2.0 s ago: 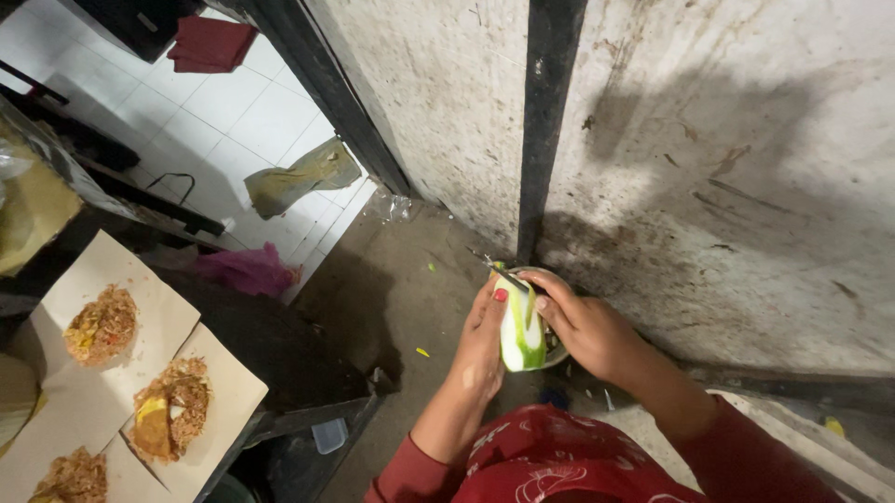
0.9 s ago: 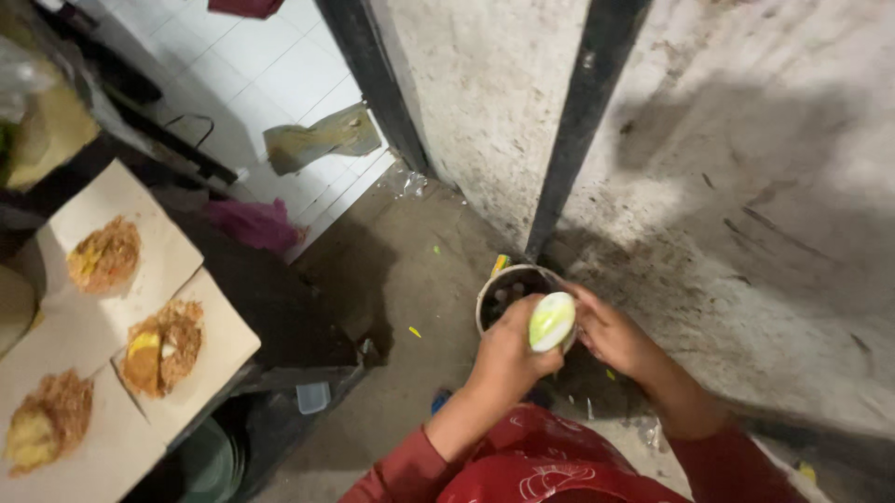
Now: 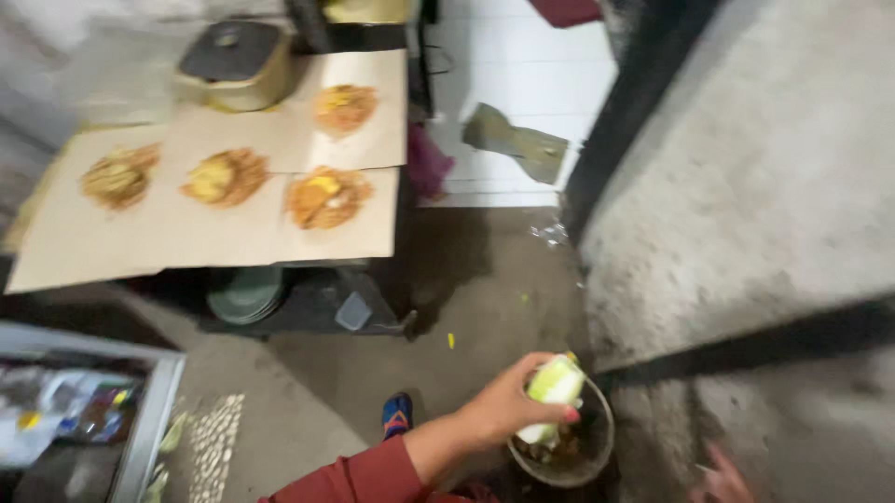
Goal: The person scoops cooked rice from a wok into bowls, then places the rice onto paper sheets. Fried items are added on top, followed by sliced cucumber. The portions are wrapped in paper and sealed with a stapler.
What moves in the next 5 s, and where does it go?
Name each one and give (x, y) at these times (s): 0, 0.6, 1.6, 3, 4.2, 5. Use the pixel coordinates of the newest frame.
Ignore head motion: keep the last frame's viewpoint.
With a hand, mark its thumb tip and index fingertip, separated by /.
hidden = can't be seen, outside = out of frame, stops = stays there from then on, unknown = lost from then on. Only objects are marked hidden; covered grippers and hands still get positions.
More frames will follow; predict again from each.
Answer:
peeled cucumber: (551, 397) (335, 274) (323, 232) (327, 174) (316, 178) (316, 183)
knife with a brown handle: (524, 372) (346, 258) (346, 213) (369, 103) (367, 98) (380, 135)
piece of fried egg: (340, 101) (340, 101) (340, 101) (340, 101) (345, 120) (328, 118)
left hand: (573, 413)/(565, 363) (343, 272)/(346, 261) (328, 228)/(331, 222) (331, 159)/(333, 163) (319, 163)/(325, 170) (315, 167)/(321, 173)
right hand: (688, 427)/(700, 411) (367, 277)/(367, 253) (358, 210)/(351, 206) (375, 108)/(376, 118) (368, 113)/(367, 109) (385, 157)/(392, 142)

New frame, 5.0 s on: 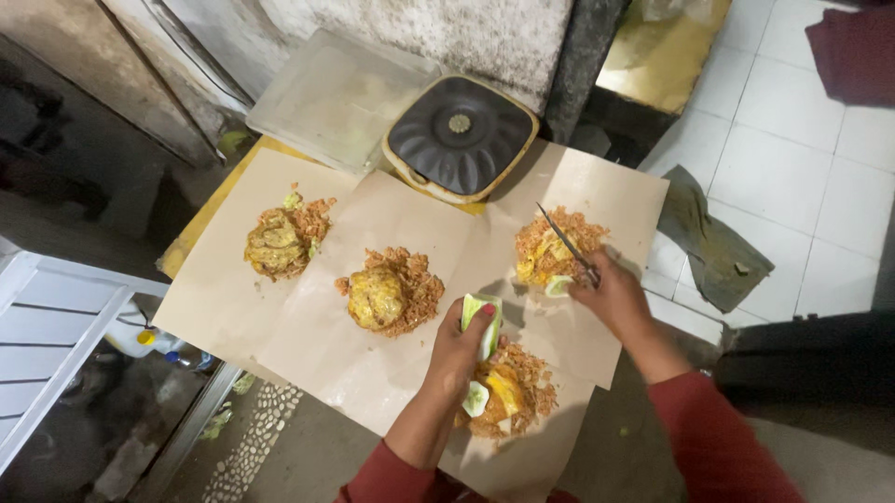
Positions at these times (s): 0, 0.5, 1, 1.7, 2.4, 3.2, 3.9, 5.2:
peeled cucumber: (481, 323) (481, 327) (505, 328) (525, 336) (473, 337) (379, 355) (370, 328) (275, 305)
knife with a brown handle: (579, 258) (581, 226) (534, 336) (547, 336) (567, 234) (383, 350) (356, 330) (324, 236)
cucumber slice: (559, 286) (555, 252) (563, 253) stops
cucumber slice: hidden hidden hidden hidden hidden (386, 340) (394, 309) (394, 309)
cucumber slice: hidden hidden hidden hidden hidden hidden (367, 314) (328, 247)
left hand: (489, 307)/(491, 304) (490, 317)/(491, 313) (516, 325)/(517, 320) (537, 350)/(529, 334) (479, 338)/(485, 322) (385, 362)/(392, 350) (372, 332)/(386, 321) (281, 305)/(289, 294)
right hand: (572, 290)/(589, 274) (559, 251)/(577, 236) (557, 349)/(536, 319) (569, 349)/(550, 314) (583, 251)/(580, 232) (403, 368)/(407, 331) (373, 343)/(388, 316) (333, 245)/(347, 227)

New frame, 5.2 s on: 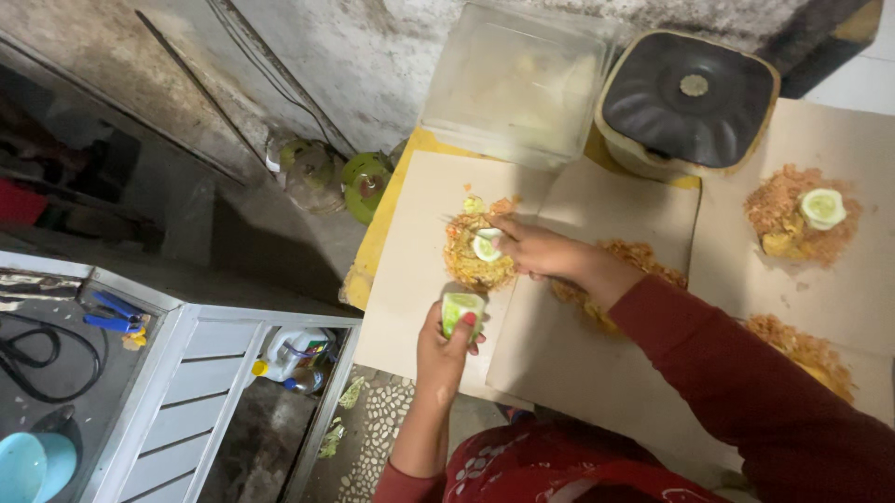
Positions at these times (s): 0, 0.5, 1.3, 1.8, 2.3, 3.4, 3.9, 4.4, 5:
peeled cucumber: (461, 316) (595, 343) (742, 443) (733, 426) (565, 368) outside (155, 455) (460, 363) (495, 199)
knife with a brown handle: (492, 233) (627, 375) (747, 441) (831, 436) (796, 382) (74, 372) (51, 414) hidden hidden
cucumber slice: hidden hidden (818, 463) (861, 414) (796, 403) stops
left hand: (472, 315)/(470, 301) (598, 359)/(599, 331) (758, 468)/(754, 423) (749, 452)/(739, 426) (580, 382)/(564, 343) outside (174, 462)/(143, 440) (375, 232)/(410, 230) (432, 71)/(463, 80)
right hand: (499, 241)/(496, 220) (637, 394)/(633, 344) (767, 480)/(750, 435) (829, 421)/(786, 402) (804, 396)/(783, 377) (93, 367)/(75, 348) (180, 436)/(188, 379) (459, 378)/(475, 347) (491, 220)/(515, 192)

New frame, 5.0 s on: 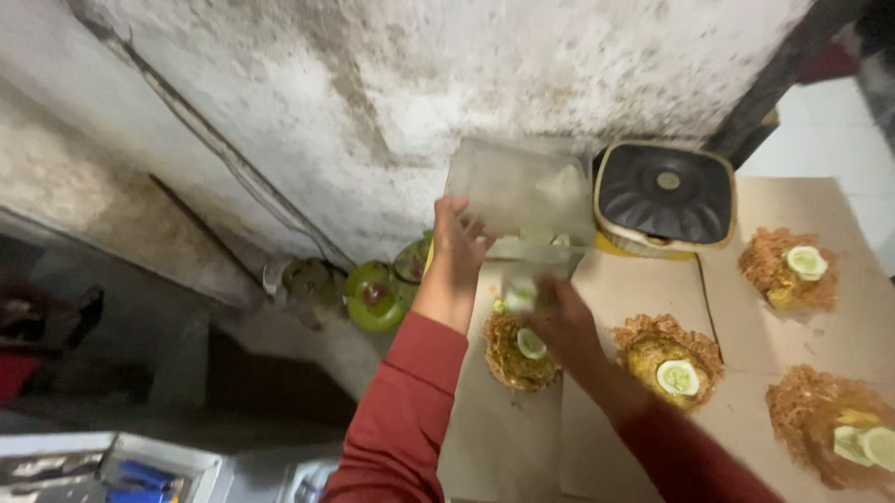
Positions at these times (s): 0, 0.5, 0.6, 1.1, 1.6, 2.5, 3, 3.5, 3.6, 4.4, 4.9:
brown paper with fried rice and omelette: (523, 349) (523, 349) (523, 349) (523, 349) (515, 371) (483, 370) (484, 383) (501, 391) (499, 389) (508, 386) (543, 400)
cucumber slice: (531, 342) (531, 342) (531, 342) (531, 342) (521, 372) (490, 372) hidden hidden hidden hidden hidden
left hand: (445, 192)/(469, 194) (465, 218)/(471, 218) (460, 257)/(462, 248) (465, 453)/(424, 401) (443, 436)/(409, 373) (490, 390)/(470, 374) (487, 359)/(501, 338) (497, 364)/(511, 345) (495, 371)/(510, 352) (533, 375)/(549, 336) (536, 389)/(572, 362)
right hand: (522, 314)/(537, 284) (555, 285)/(550, 267) (580, 329)/(577, 315) outside (599, 472)/(621, 470) (514, 354)/(509, 347) (511, 376)/(513, 364) (585, 420)/(593, 413) (566, 493)/(564, 470) (527, 422)/(551, 363) (648, 403)/(619, 374)

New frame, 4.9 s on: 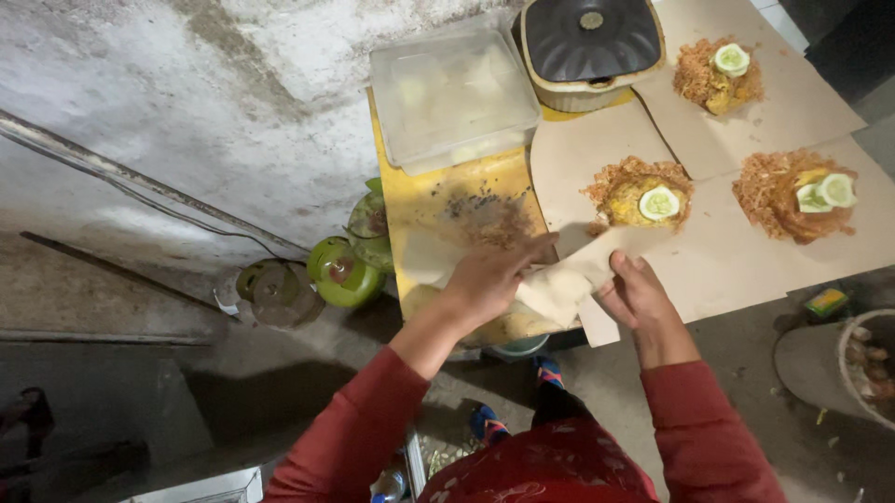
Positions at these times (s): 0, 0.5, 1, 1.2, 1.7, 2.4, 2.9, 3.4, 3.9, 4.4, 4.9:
brown paper with fried rice and omelette: (531, 279) (514, 279) (490, 289) (484, 288) (502, 258) (387, 296) (350, 470) outside outside outside outside
blue stapler: outside outside outside outside outside outside outside (193, 493) (143, 493) outside outside
left hand: (522, 275)/(545, 238) (522, 269)/(554, 233) (482, 353)/(461, 313) (469, 333)/(461, 309) (453, 292)/(446, 273) (378, 322)/(370, 304) outside/(303, 502) outside outside outside outside
right hand: (621, 248)/(588, 236) (542, 295)/(538, 267) (476, 321)/(480, 326) (484, 324)/(476, 317) (545, 256)/(551, 213) (431, 307)/(390, 265) (295, 406)/(293, 408) outside/(146, 473) (131, 469)/(134, 468) outside outside

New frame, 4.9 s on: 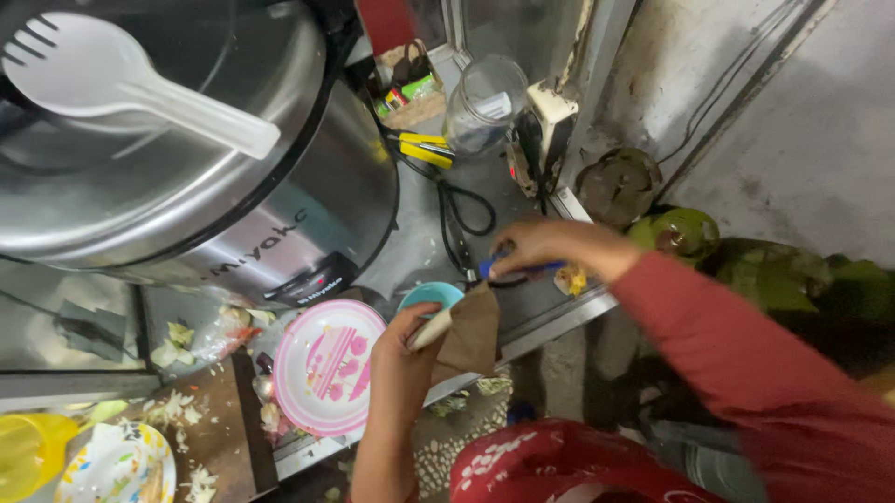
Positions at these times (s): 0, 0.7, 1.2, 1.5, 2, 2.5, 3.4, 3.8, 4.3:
brown paper with fried rice and omelette: (464, 333) outside outside outside outside outside stops
blue stapler: (520, 265) (542, 268) hidden hidden hidden hidden hidden hidden hidden
left hand: (446, 331)/(439, 308) (881, 373)/outside outside outside outside outside outside outside outside
right hand: (494, 278)/(498, 260) outside outside outside outside outside outside outside outside

